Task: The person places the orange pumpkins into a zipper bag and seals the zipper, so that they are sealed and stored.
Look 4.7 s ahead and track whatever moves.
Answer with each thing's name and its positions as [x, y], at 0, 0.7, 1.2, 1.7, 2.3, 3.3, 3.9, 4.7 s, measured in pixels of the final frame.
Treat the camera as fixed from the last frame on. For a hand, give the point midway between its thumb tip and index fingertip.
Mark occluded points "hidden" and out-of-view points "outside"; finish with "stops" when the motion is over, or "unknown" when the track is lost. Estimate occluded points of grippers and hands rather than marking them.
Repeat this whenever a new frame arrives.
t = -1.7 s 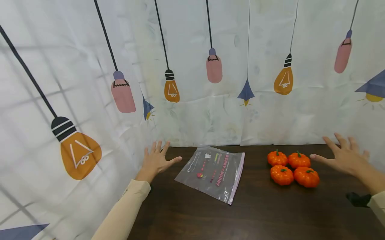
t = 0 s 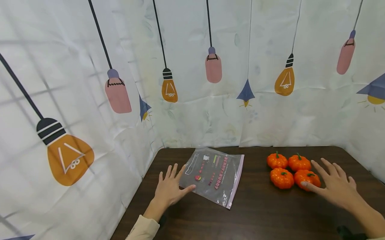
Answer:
clear plastic zipper bag: [211, 175] [211, 175] [211, 175] [211, 175] [211, 174] [211, 169] [212, 168] [212, 163]
small orange pumpkin: [282, 179] [282, 179] [282, 179] [282, 179] [276, 177] [268, 176] [263, 174] [263, 173]
left hand: [183, 177] [205, 175] [214, 175] [224, 187] [228, 197] [222, 193] [220, 196] [220, 183]
right hand: [305, 171] [283, 171] [276, 172] [274, 172] [272, 176] [263, 176] [258, 174] [258, 175]

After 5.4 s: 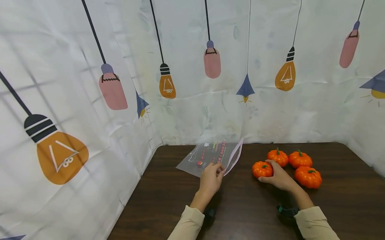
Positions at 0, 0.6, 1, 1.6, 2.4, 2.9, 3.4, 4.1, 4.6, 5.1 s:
clear plastic zipper bag: [212, 157] [218, 156] [218, 158] [218, 158] [220, 159] [223, 159] [233, 160] stops
small orange pumpkin: [262, 170] [265, 165] [264, 163] [256, 166] [250, 168] [247, 172] [248, 173] [249, 172] [249, 169] [248, 168]
left hand: [219, 174] [222, 179] [220, 179] [220, 179] [223, 179] [226, 178] [227, 177] [228, 180] stops
right hand: [258, 171] [261, 165] [260, 163] [253, 165] [246, 168] [243, 172] [244, 174] [248, 177] [251, 175] [250, 174]

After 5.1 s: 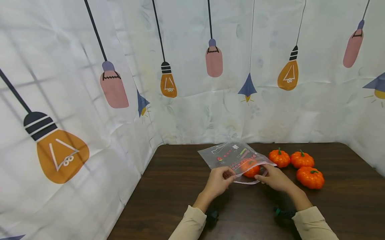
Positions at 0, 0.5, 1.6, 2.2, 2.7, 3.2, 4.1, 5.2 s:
small orange pumpkin: [310, 178] [310, 178] [310, 178] [309, 177] [309, 177] [310, 177] [310, 176] [306, 168]
right hand: [252, 174] [265, 170] [311, 168] [312, 173] [312, 176] [312, 176] [312, 175] [308, 168]

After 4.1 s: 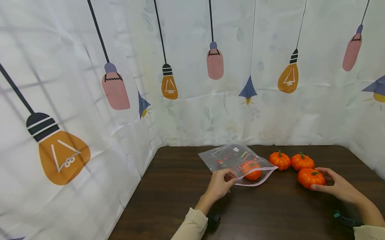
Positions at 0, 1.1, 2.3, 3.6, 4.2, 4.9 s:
small orange pumpkin: [311, 179] [308, 170] [287, 169] [264, 177] [258, 185] [255, 183]
right hand: [313, 178] [309, 170] [287, 168] [263, 176] [255, 184] [253, 181]

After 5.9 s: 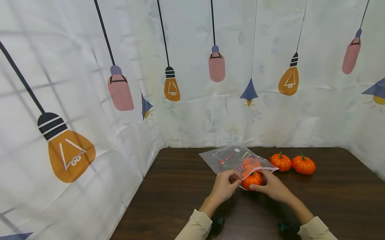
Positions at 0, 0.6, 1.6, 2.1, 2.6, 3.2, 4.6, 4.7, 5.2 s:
small orange pumpkin: [252, 181] [247, 178] [242, 175] [241, 173] [237, 171] stops
right hand: [248, 180] [244, 180] [242, 179] [243, 182] [241, 181] [246, 182] [304, 160] [307, 161] [307, 164]

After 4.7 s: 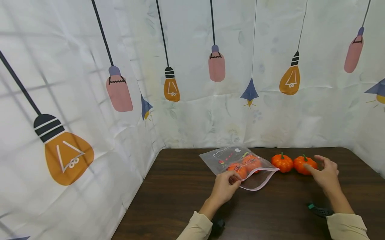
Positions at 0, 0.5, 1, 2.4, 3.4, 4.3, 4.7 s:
small orange pumpkin: [305, 165] [305, 165] [305, 165] [307, 165] [311, 162] [301, 151] [292, 157]
right hand: [309, 161] [309, 164] [307, 164] [309, 164] [314, 162] [302, 150] [293, 157]

